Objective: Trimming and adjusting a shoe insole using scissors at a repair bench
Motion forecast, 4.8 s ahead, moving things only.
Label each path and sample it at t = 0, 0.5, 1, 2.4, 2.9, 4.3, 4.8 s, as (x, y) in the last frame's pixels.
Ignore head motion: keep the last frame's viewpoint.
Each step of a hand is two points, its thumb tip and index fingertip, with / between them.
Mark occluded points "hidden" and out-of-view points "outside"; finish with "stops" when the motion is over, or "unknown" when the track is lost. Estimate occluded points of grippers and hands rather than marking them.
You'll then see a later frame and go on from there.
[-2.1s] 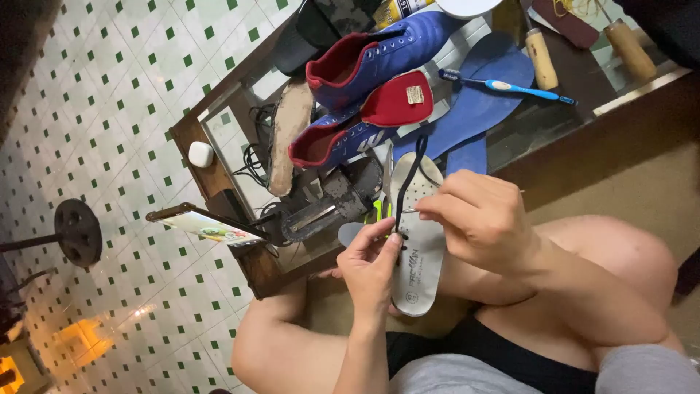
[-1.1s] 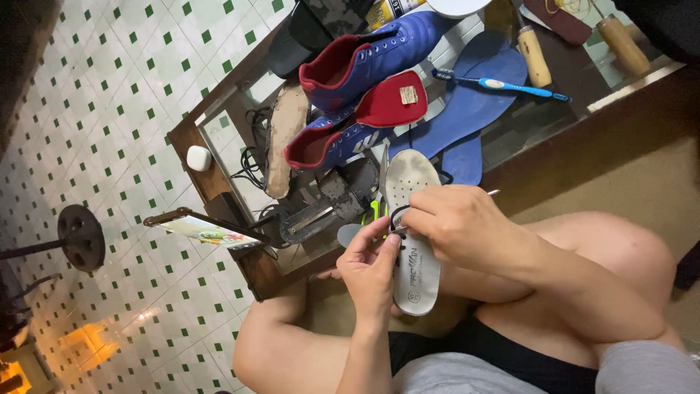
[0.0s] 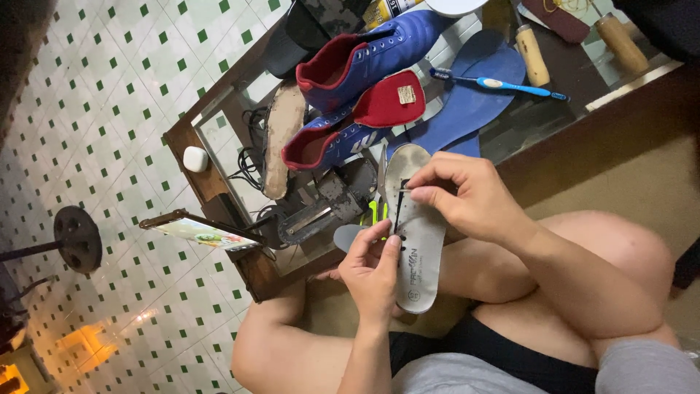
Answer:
gray perforated insole: (417, 229) (402, 227) (391, 228) (377, 203) (368, 205) (378, 209) (383, 213)
black shoelace: (399, 205) (416, 185) (446, 159) (403, 228) (390, 223) (401, 253) (405, 258)
metal tweezers: (429, 189) (469, 137) (529, 100) (436, 258) (415, 225) (417, 242) (419, 242)
left hand: (395, 235)/(386, 220) (382, 246)/(382, 239) (371, 246)/(365, 234) (377, 225)/(357, 219) (372, 228)/(350, 220) (377, 234)/(359, 223) (375, 234)/(365, 229)
right hand: (411, 187)/(408, 188) (447, 142)/(449, 137) (506, 94)/(512, 90) (416, 271)/(428, 277) (399, 223)/(396, 228) (399, 243)/(401, 249) (401, 244)/(402, 249)

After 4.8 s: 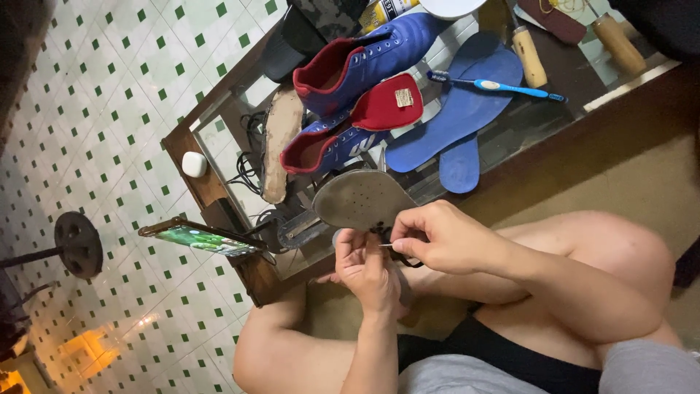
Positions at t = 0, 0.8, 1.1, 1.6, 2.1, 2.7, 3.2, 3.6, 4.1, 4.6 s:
gray perforated insole: (380, 213) (375, 211) (376, 209) (387, 206) (385, 201) (384, 216) (366, 241) (347, 258) (347, 263) (352, 259)
black shoelace: (402, 258) (408, 272) (406, 271) (415, 272) (413, 268) (404, 276) (359, 261) (395, 272) (390, 264) (386, 255)
metal tweezers: (416, 242) (412, 242) (412, 239) (415, 226) (409, 218) (441, 206) (455, 211) (460, 225) (455, 234) (455, 230)
left hand: (372, 235)/(362, 229) (369, 235)/(354, 223) (371, 236)/(354, 223) (376, 234)/(356, 217) (377, 234)/(360, 217) (366, 234)/(351, 213) (365, 254)/(357, 219) (358, 256)/(358, 216) (354, 249)/(356, 211) (350, 263)/(357, 226)
right hand: (397, 244)/(398, 250) (392, 246)/(392, 253) (393, 241)/(392, 248) (393, 229)/(397, 238) (392, 225)/(390, 231) (417, 206)/(411, 211) (448, 237)/(403, 226) (423, 239)/(413, 243) (415, 255)/(404, 246) (411, 260)/(408, 243)

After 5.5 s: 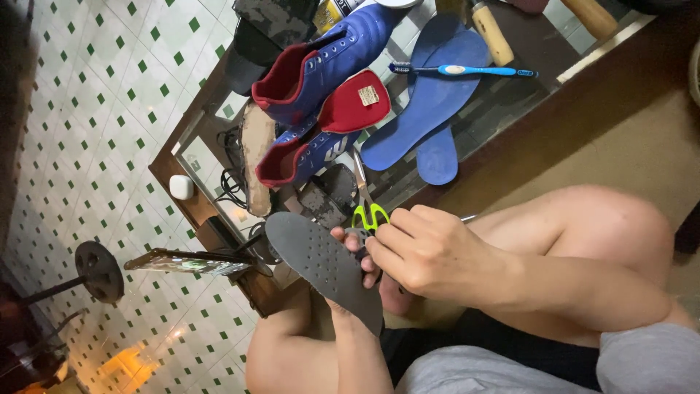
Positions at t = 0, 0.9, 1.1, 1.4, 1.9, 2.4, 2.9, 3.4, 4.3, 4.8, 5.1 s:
gray perforated insole: (328, 269) (326, 269) (325, 268) (327, 268) (328, 267) (330, 271) (329, 267) (345, 256) (387, 267) (388, 271) (384, 247)
black shoelace: (362, 254) (368, 251) (368, 251) (369, 254) (367, 251) (372, 231) (379, 211) (383, 254) (388, 214) (392, 208) (370, 265)
metal tweezers: (418, 236) (451, 195) (489, 160) (426, 234) (419, 237) (440, 179) (434, 229) (426, 223) (437, 178) (446, 162) (455, 149)
left hand: (323, 261)/(333, 227) (323, 262)/(334, 231) (322, 261)/(335, 232) (322, 264)/(338, 233) (337, 270)/(336, 233) (339, 273)/(336, 235) (336, 270)/(335, 234) (368, 264)/(350, 237) (367, 262)/(348, 244) (366, 273)/(344, 254) (366, 265)/(346, 244)
right hand: (375, 246)/(377, 244) (415, 196)/(417, 204) (470, 160)/(456, 173) (390, 237)/(404, 250) (382, 241)/(395, 249) (406, 179)/(414, 193) (404, 241)/(405, 247) (386, 234)/(399, 243) (412, 180)/(416, 197) (425, 164)/(423, 177) (437, 151)/(434, 162)

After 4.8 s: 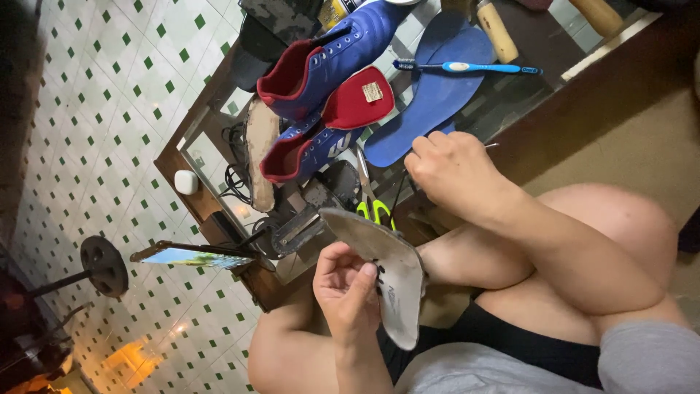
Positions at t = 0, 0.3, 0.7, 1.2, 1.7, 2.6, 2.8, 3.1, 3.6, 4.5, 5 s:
gray perforated insole: (392, 266) (388, 242) (352, 242) (349, 240) (351, 241) (352, 241) (355, 240) (352, 236) (359, 226) (354, 243) (348, 237)
black shoelace: (396, 204) (373, 260) (416, 151) (380, 158) (380, 158) (379, 158) (381, 157) (397, 203) (392, 210) (375, 270) (391, 265)
metal tweezers: (451, 159) (459, 146) (463, 132) (464, 150) hidden hidden hidden hidden hidden (414, 219) (405, 236)
left hand: (369, 268)/(349, 249) (369, 260)/(350, 239) (340, 261)/(316, 242) (336, 258)/(315, 241) (337, 260)/(317, 242) (337, 258)/(320, 242) (339, 258)/(323, 242) (336, 255)/(318, 239) (349, 252)/(325, 235) (361, 256)/(366, 231) (346, 254)/(371, 234)
right hand: (429, 161)/(427, 173) (442, 148)/(438, 159) (439, 137)/(453, 129) (453, 165)/(440, 165) (433, 169)/(434, 179) (435, 174)/(436, 185) (440, 170)/(435, 180) (449, 179)/(429, 190) (419, 197)/(419, 203) (416, 225)/(411, 232) (398, 238)/(397, 239)

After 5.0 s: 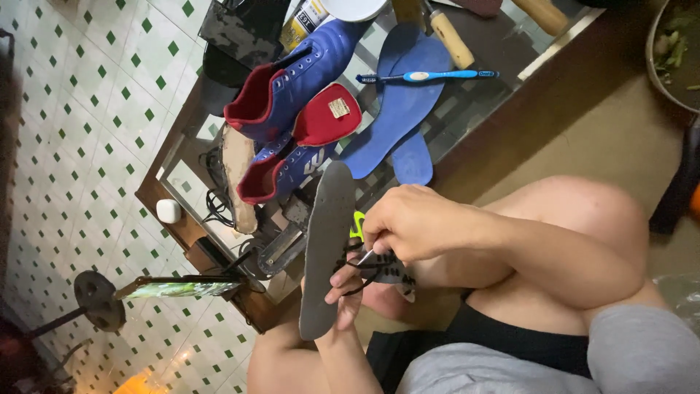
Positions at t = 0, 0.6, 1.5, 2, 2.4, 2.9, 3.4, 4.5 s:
gray perforated insole: (326, 250) (332, 252) (356, 252) (358, 253) (333, 241) (329, 240) (335, 240) (341, 242)
black shoelace: (370, 274) (367, 273) (344, 259) (340, 260) (320, 252) (321, 254) (325, 254) (333, 250)
metal tweezers: (380, 244) (384, 240) hidden hidden (408, 176) (371, 229) (369, 227) (376, 226)
left hand: (325, 268)/(350, 244) (328, 264)/(350, 244) (341, 269)/(338, 243) (341, 263)/(331, 240) (320, 255)/(303, 243) (319, 261)/(297, 250) (324, 259)/(302, 249) (331, 253)/(330, 244)
right hand: (373, 247)/(372, 248) (383, 247)/(379, 250) (388, 241)/(383, 234) (385, 231)/(400, 227) (379, 176)/(374, 181) (348, 231)/(351, 232) (341, 234)/(361, 243) (354, 234)/(363, 238)

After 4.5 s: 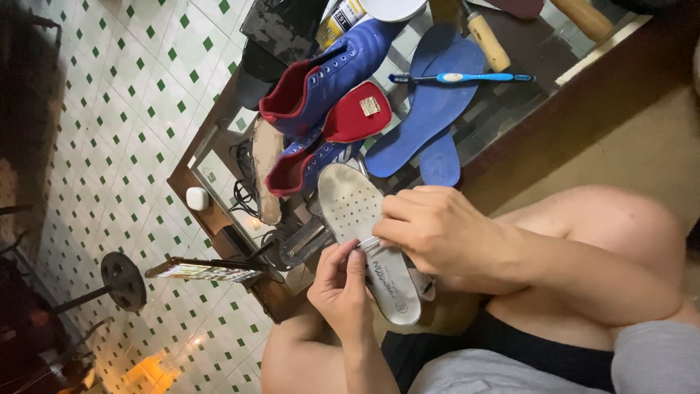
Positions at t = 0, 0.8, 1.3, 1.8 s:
gray perforated insole: (367, 241) (371, 237) (364, 231) (349, 234)
metal tweezers: (405, 227) (406, 223) (387, 232) (377, 235)
left hand: (357, 251)/(356, 242) (361, 248)/(360, 240) (348, 249)/(308, 228) (344, 254)/(302, 238)
right hand: (383, 234)/(392, 238) (389, 220)/(396, 240) (363, 236)/(376, 240) (360, 238)/(360, 245)

